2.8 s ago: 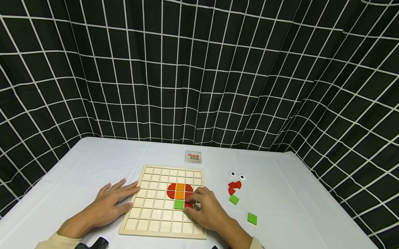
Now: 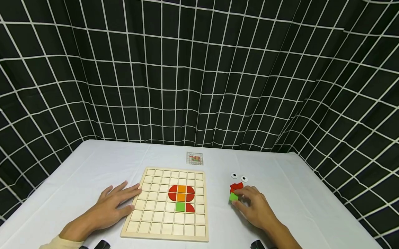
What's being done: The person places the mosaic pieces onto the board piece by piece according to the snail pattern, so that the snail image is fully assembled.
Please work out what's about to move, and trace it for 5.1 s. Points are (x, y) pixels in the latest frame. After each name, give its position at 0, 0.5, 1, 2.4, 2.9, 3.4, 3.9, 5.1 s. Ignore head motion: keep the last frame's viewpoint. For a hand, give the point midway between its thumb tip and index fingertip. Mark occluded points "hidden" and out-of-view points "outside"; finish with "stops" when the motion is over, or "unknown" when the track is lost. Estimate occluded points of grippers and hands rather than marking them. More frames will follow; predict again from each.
green square tile: (234, 197) (223, 194) (207, 194) (171, 205) stops
right hand: (237, 199) (227, 195) (211, 197) (172, 206) (173, 206) (175, 204) (198, 193) (234, 192)

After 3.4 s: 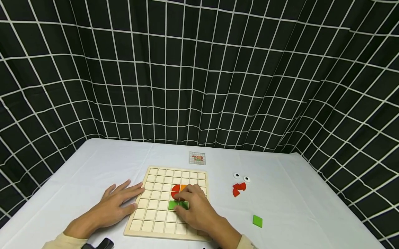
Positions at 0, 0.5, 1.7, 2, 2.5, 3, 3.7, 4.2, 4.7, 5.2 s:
red quarter-circle tile: (236, 193) (236, 193) (235, 193) (235, 194) (234, 194) (232, 192) (220, 187) (220, 190) (222, 196) (221, 195)
right hand: (178, 203) (201, 193) (237, 193) (237, 195) (237, 196) (235, 192) (222, 189) (222, 190) (223, 196) (224, 195)

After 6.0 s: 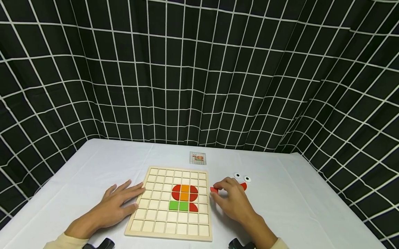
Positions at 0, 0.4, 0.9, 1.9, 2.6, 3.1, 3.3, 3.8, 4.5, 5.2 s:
red quarter-circle tile: (214, 190) (198, 190) (175, 191) (164, 203) stops
green square tile: hidden (258, 222) (258, 222) (258, 222) (258, 222) hidden hidden hidden (258, 220) (234, 203)
right hand: (216, 192) (200, 191) (177, 193) (165, 204) (168, 202) (213, 193) (232, 197) (255, 213) (261, 222) (236, 206)

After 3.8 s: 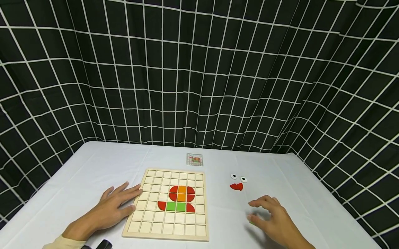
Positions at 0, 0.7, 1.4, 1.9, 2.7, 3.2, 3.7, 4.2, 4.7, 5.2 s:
green square tile: hidden (254, 219) (230, 202) (200, 195) (164, 204) (155, 207) (159, 201) (162, 195) stops
right hand: (250, 211) (257, 221) (232, 205) (203, 197) (165, 205) (157, 208) (160, 201) (164, 194) (164, 196) (169, 195)

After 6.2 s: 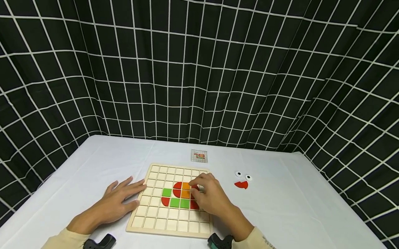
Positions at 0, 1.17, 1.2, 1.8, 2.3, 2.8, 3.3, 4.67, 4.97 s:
right hand: (193, 188) (247, 177) (248, 178) (249, 184) (248, 186) (247, 185) (247, 188) stops

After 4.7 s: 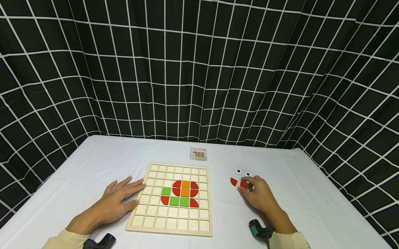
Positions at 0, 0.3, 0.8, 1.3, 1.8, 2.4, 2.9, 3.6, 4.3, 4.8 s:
red quarter-circle tile: (244, 185) (244, 185) (231, 177) (203, 171) (180, 170) (169, 175) (168, 181) stops
right hand: (245, 185) (245, 185) (232, 177) (202, 171) (179, 171) (169, 174) (167, 181) (167, 182) (180, 162) (216, 159)

